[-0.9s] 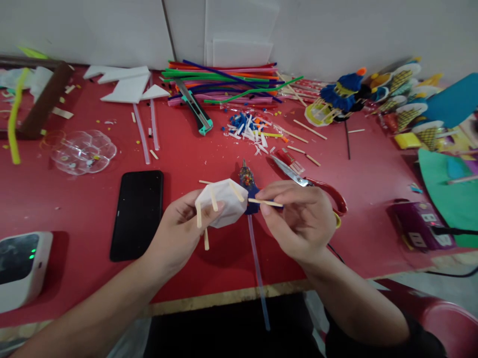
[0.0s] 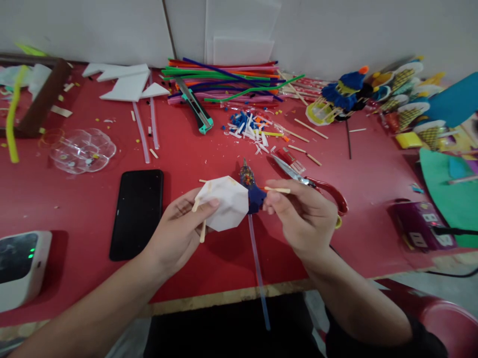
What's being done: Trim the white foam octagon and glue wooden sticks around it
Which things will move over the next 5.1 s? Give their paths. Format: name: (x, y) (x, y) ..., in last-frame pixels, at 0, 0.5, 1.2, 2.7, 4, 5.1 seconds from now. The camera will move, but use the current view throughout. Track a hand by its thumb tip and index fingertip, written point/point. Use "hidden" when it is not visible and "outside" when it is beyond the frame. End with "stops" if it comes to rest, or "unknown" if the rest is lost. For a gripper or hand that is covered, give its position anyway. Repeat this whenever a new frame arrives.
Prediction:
white foam octagon: (223, 203) (226, 209) (210, 194) (201, 187) (202, 187) (194, 178)
blue hot glue gun: (253, 193) (253, 193) (253, 193) (288, 200) (287, 205) (284, 204)
short wooden stick: (277, 190) (267, 192) (265, 196) (223, 221) stops
left hand: (227, 199)/(220, 191) (229, 203)/(227, 196) (207, 189)/(202, 185) (203, 185)/(194, 177) (208, 187)/(197, 178) (198, 179)/(185, 170)
right hand: (266, 196)/(265, 186) (260, 198)/(260, 192) (260, 200)/(255, 197) (273, 213)/(272, 213) (278, 219)/(285, 218) (276, 216)/(283, 218)

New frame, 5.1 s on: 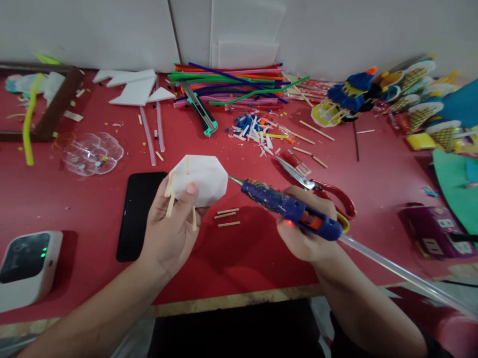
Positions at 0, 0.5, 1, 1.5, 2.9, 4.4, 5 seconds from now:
white foam octagon: (199, 181) (200, 181) (199, 182) (193, 177) (181, 170) (229, 213) (230, 215)
blue hot glue gun: (290, 207) (287, 206) (285, 205) (287, 210) (258, 197) (257, 193) (257, 193)
short wooden stick: (228, 210) (228, 210) (228, 210) (228, 210) (228, 210) (272, 195) (266, 199)
left hand: (203, 182)/(190, 172) (203, 182)/(190, 170) (201, 181)/(191, 170) (191, 176)/(178, 157) (182, 168)/(171, 153) (232, 208)/(231, 198) (233, 211)/(229, 207)
right hand: (282, 219)/(288, 222) (281, 218)/(283, 221) (281, 218)/(285, 221) (282, 220)/(284, 220) (272, 209)/(266, 199) (274, 199)/(286, 190) (268, 206)/(274, 199)

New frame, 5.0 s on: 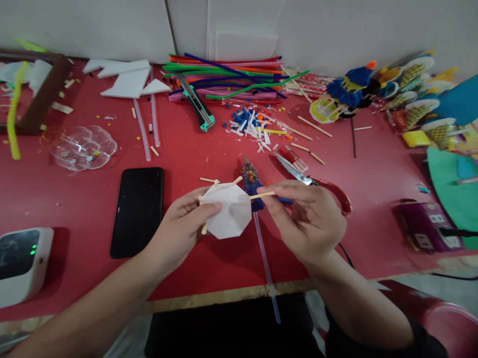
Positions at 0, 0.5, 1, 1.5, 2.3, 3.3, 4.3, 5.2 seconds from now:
white foam octagon: (226, 211) (226, 211) (227, 212) (227, 212) (196, 179) (211, 190) (221, 202) (221, 203)
short wooden stick: (262, 195) (259, 196) (257, 198) (257, 198) (209, 152) (235, 173) (248, 182) (249, 184)
short wooden stick: hidden hidden hidden hidden hidden (272, 181) (261, 200) (257, 202)
left hand: (229, 207)/(225, 203) (230, 207)/(228, 201) (231, 206)/(231, 194) (231, 206)/(229, 190) (198, 180)/(189, 160) (214, 189)/(210, 176) (223, 200)/(221, 191) (225, 200)/(217, 200)
right hand: (264, 202)/(270, 195) (262, 202)/(265, 198) (260, 203)/(260, 202) (260, 204)/(261, 202) (227, 221)/(225, 224) (270, 195)/(262, 177) (261, 205)/(268, 200) (257, 208)/(261, 204)

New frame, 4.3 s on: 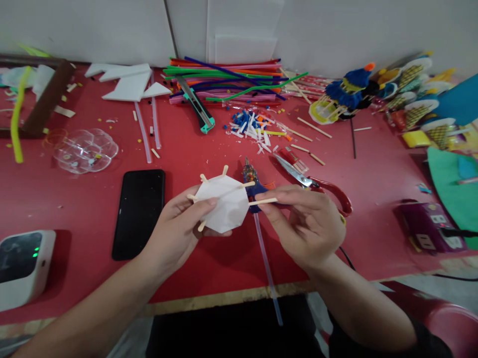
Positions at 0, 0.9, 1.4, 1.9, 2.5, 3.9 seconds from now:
white foam octagon: (222, 204) (222, 204) (222, 205) (222, 206) (201, 185) (214, 189)
short wooden stick: hidden hidden hidden hidden (224, 225) (263, 200)
short wooden stick: (249, 184) (250, 185) (251, 187) (251, 188) (216, 158) (233, 167)
short wooden stick: (262, 202) (258, 203) (254, 205) (254, 205) (227, 170) (245, 181)
left hand: (224, 201)/(222, 192) (226, 202)/(218, 202) (226, 202)/(223, 200) (226, 203)/(224, 194) (202, 184)/(197, 182) (216, 193)/(212, 178)
right hand: (262, 206)/(269, 201) (258, 210)/(262, 206) (256, 210)/(253, 209) (256, 209)/(254, 210) (232, 223)/(231, 225) (263, 202)/(281, 193)

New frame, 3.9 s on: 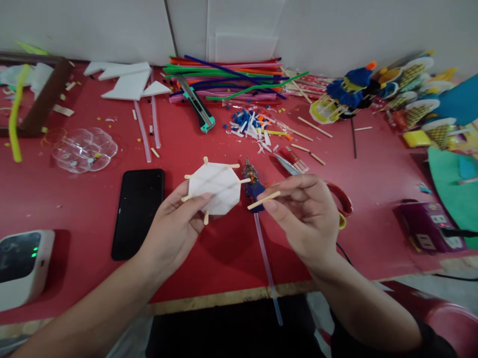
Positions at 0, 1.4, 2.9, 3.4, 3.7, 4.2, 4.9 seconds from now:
white foam octagon: (214, 189) (221, 193) (221, 195) (223, 196) (222, 195) (201, 173) (171, 162)
short wooden stick: (264, 200) (256, 203) (252, 204) (252, 205) (252, 205) (231, 176) (201, 153)
short wooden stick: (234, 166) (240, 167) (244, 172) (246, 174) (245, 174) (216, 145) (173, 127)
short wooden stick: (245, 181) (251, 179) (252, 186) (255, 188) (253, 187) (229, 156) (191, 134)
left hand: (216, 193)/(212, 178) (225, 195)/(221, 187) (225, 198)/(223, 185) (227, 199)/(224, 185) (225, 198)/(224, 185) (200, 181)/(195, 175) (176, 172)/(161, 171)
right hand: (264, 202)/(282, 192) (258, 208)/(263, 203) (255, 208)/(253, 212) (255, 208)/(252, 214) (255, 208)/(253, 214) (266, 201)/(270, 189) (209, 186)/(206, 187)

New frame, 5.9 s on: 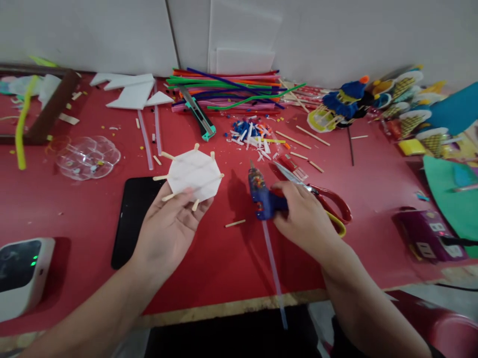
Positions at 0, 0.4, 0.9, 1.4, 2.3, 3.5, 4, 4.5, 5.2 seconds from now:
white foam octagon: (194, 176) (198, 178) (204, 180) (203, 179) (205, 180) (193, 174) (196, 176) (210, 184) (228, 189)
blue hot glue gun: (263, 196) (291, 219) (281, 230) (279, 229) (278, 229) (266, 214) (250, 192) stops
short wooden stick: (221, 176) (230, 178) (238, 185) (237, 186) (238, 187) (227, 176) (229, 178) (244, 183) (264, 198)
short wooden stick: (196, 146) (203, 147) (215, 153) (215, 154) (218, 156) (199, 145) (201, 146) (220, 155) (245, 166)
short wooden stick: (213, 154) (220, 156) (231, 163) (231, 164) (234, 166) (218, 154) (219, 155) (236, 163) (261, 177)
short wooden stick: (235, 223) (235, 223) (235, 223) (235, 223) (235, 223) (235, 223) (235, 223) (246, 226) (262, 222)
left hand: (196, 188)/(188, 170) (201, 190)/(196, 178) (208, 191)/(204, 175) (209, 193)/(203, 176) (208, 193)/(199, 168) (199, 187)/(193, 169) (202, 188)/(196, 171) (213, 199)/(210, 185) (233, 206)/(228, 185)
right hand: (278, 208)/(269, 191) (282, 226)/(278, 222) (278, 235)/(269, 223) (276, 234)/(272, 226) (275, 234)/(276, 228) (267, 224)/(266, 214) (258, 214)/(248, 211) (256, 225)/(239, 226) (263, 232)/(269, 241)

